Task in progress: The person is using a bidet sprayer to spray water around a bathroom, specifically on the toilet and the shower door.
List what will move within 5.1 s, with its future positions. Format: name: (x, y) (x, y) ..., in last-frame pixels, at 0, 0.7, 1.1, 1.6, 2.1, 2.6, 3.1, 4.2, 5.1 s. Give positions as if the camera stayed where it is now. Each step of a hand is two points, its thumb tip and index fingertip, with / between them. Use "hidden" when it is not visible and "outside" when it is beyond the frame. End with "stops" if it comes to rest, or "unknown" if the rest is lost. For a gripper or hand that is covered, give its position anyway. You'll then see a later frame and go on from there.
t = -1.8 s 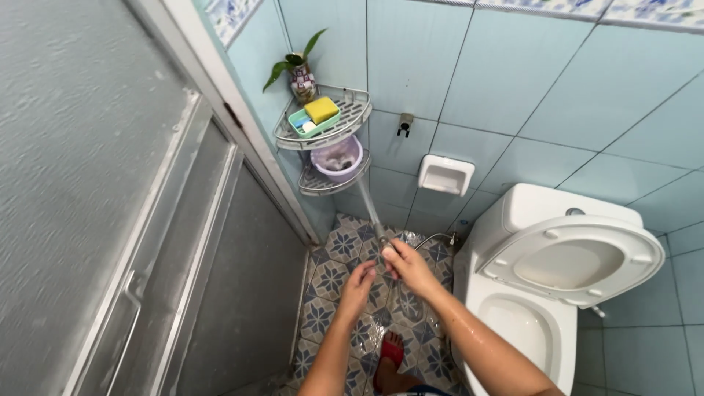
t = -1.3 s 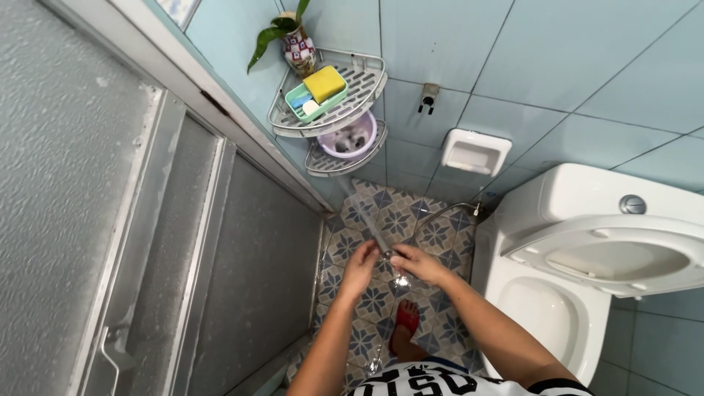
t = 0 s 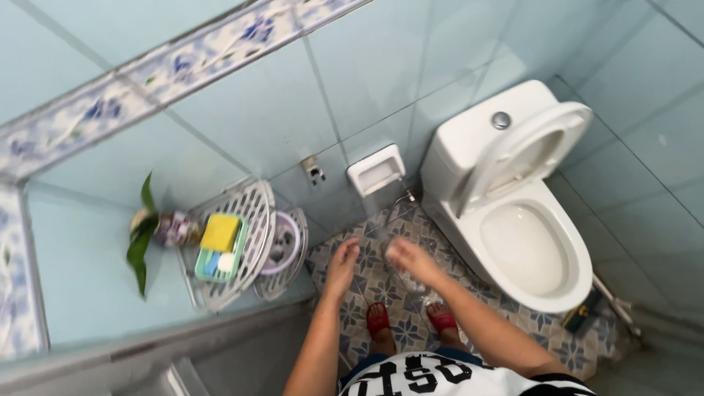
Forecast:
chrome bidet sprayer: (389, 244) (453, 252) (503, 269) (504, 283) (557, 275) (610, 303) (628, 387) (531, 271) (532, 323)
left hand: (357, 248)/(358, 241) (416, 239)/(417, 234) (452, 261)/(453, 255) (476, 271)/(475, 265) (480, 272)/(480, 266) (483, 275)/(486, 270) (476, 273)/(477, 270) (474, 281)/(474, 277) (494, 284)/(496, 284)
right hand: (388, 252)/(387, 253) (448, 261)/(445, 257) (500, 279)/(494, 282) (509, 298)/(496, 293) (553, 287)/(553, 271) (596, 310)/(586, 301) (611, 377)/(598, 372) (522, 277)/(514, 272) (538, 331)/(525, 332)

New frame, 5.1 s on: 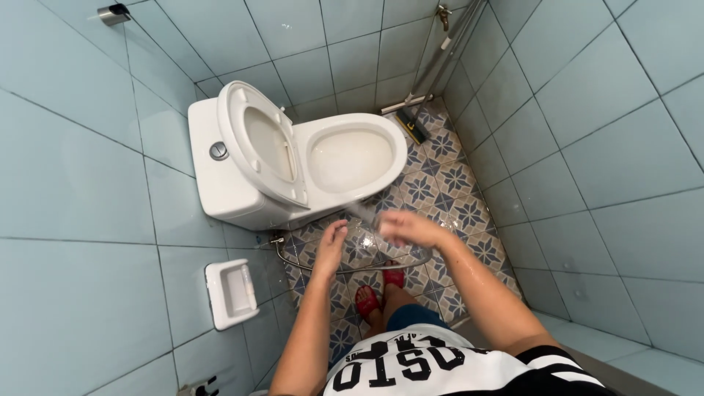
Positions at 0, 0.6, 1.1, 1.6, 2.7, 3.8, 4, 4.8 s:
chrome bidet sprayer: (376, 220) (447, 185) (515, 214) (556, 306) outside (596, 344) (598, 320) (612, 257)
left hand: (344, 229)/(346, 223) (386, 203)/(389, 199) (440, 196)/(441, 191) (495, 227)/(496, 225) (580, 304)/(579, 306) (597, 316)/(588, 320) (587, 304)/(578, 309) (569, 261)/(563, 270)
right hand: (382, 219)/(384, 226) (445, 193)/(441, 192) (510, 219)/(503, 223) (556, 308)/(553, 308) outside (596, 334)/(595, 330) (596, 311)/(592, 307) (602, 239)/(613, 261)

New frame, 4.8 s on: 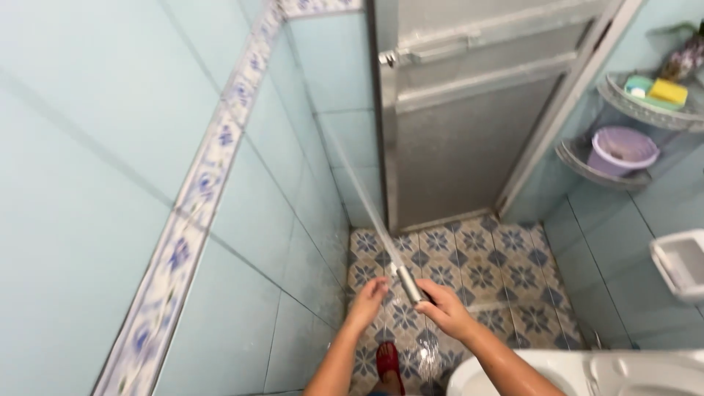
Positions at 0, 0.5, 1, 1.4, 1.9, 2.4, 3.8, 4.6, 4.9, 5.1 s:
chrome bidet sprayer: (411, 289) (463, 244) (512, 264) (531, 263) (430, 275) (446, 284) (490, 226) (407, 283) (401, 289) (417, 269)
left hand: (386, 288)/(387, 281) (381, 311)/(381, 302) (372, 320)/(371, 313) (372, 325)/(372, 319) (377, 329)/(378, 322) (381, 329)/(381, 322) (403, 310)/(403, 301) (398, 320)/(398, 310) (394, 322)/(393, 312) (391, 319)/(390, 310)
right hand: (417, 307)/(410, 285) (458, 265)/(444, 247) (512, 293)/(486, 265) (528, 293)/(501, 268) (432, 285)/(423, 286) (446, 303)/(434, 285) (484, 252)/(467, 229) (410, 289)/(409, 293) (406, 302)/(401, 298) (422, 287)/(414, 278)

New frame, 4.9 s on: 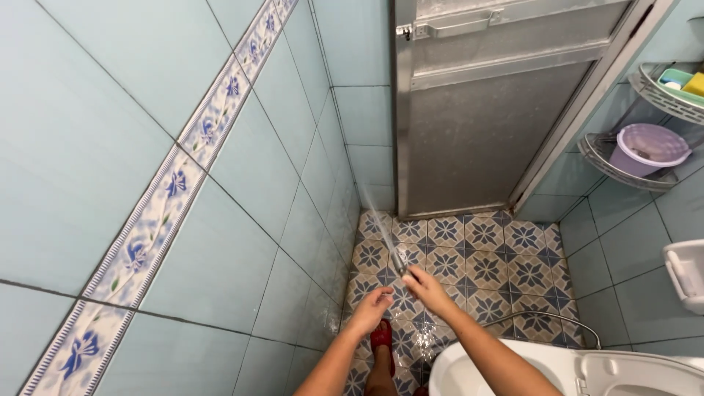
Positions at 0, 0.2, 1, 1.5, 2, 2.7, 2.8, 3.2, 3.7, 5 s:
chrome bidet sprayer: (401, 267) (418, 245) (429, 246) (418, 272) (523, 237) (433, 249) (426, 264) (412, 306) (413, 290) (429, 273)
left hand: (391, 299)/(392, 290) (389, 296)/(389, 288) (393, 304)/(395, 297) (395, 314)/(397, 306) (400, 303)/(402, 298) (408, 321)/(410, 314) (409, 324)/(410, 317) (408, 328)/(409, 321) (409, 334)/(411, 328) (420, 285)/(421, 276)
right hand: (405, 280)/(401, 276) (421, 263)/(414, 254) (429, 256)/(422, 255) (421, 283)/(417, 283) (514, 264)/(497, 234) (434, 259)/(428, 257) (428, 273)/(423, 273) (414, 316)/(411, 313) (418, 305)/(412, 292) (433, 284)/(428, 285)

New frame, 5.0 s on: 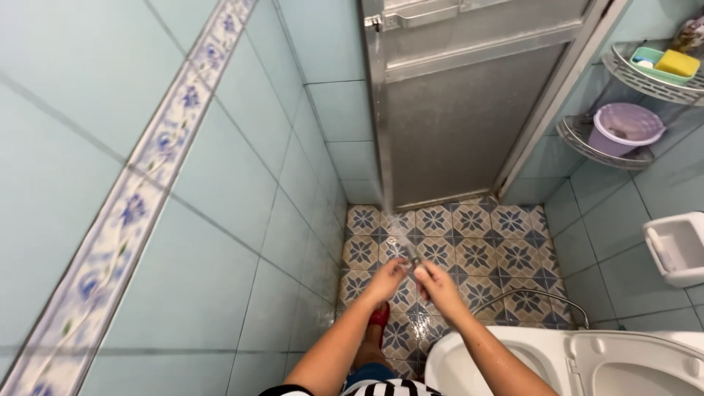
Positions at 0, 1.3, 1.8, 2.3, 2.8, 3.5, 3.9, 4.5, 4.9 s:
chrome bidet sprayer: (415, 260) (438, 149) (443, 114) (450, 114) (426, 160) (405, 219) (407, 241) (433, 258) (444, 262)
gray metal door: (479, 33) (483, 21) (479, 6) (484, 12) (472, 23) stops
left hand: (407, 271)/(407, 263) (395, 50)/(401, 54) (372, 34)/(378, 37) (367, 33)/(373, 36) (389, 118)/(389, 114) (365, 191)/(365, 185) (379, 187)/(387, 182) (382, 196)/(393, 187) (397, 209)/(407, 193)
right hand: (418, 270)/(414, 271) (437, 156)/(432, 162) (442, 120)/(438, 128) (451, 120)/(445, 127) (428, 164)/(425, 169) (407, 231)/(403, 228) (409, 255)/(405, 248) (437, 270)/(430, 261) (446, 281)/(435, 266)

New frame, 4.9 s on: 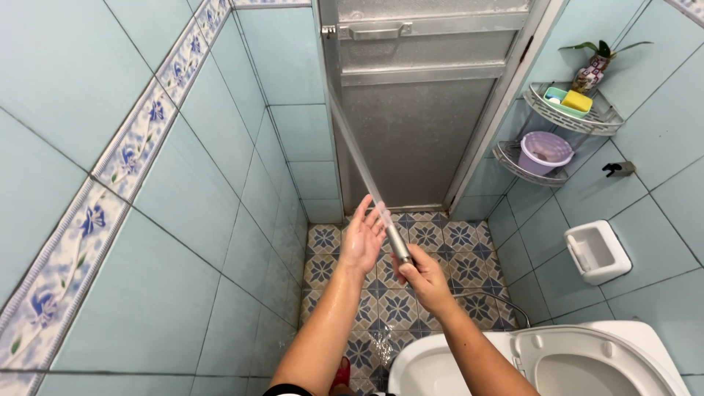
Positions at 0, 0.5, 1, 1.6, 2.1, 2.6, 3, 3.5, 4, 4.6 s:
chrome bidet sprayer: (400, 250) (386, 275) (394, 272) (398, 270) (455, 253) (488, 267) (479, 263) (401, 277) (420, 270) (449, 269)
left hand: (360, 208)/(369, 195) (351, 251)/(352, 247) (361, 252)/(364, 244) (363, 257)/(365, 249) (384, 261)/(389, 251) (431, 283)/(439, 275) (426, 287)/(433, 279) (402, 279)/(407, 281) (402, 280)/(407, 272) (402, 283)/(408, 275)
right hand: (402, 266)/(393, 254) (390, 290)/(385, 286) (396, 286)/(389, 280) (397, 287)/(392, 276) (441, 274)/(440, 268) (479, 276)/(471, 276) (477, 271)/(469, 273) (400, 295)/(396, 284) (420, 285)/(418, 269) (442, 284)/(439, 280)

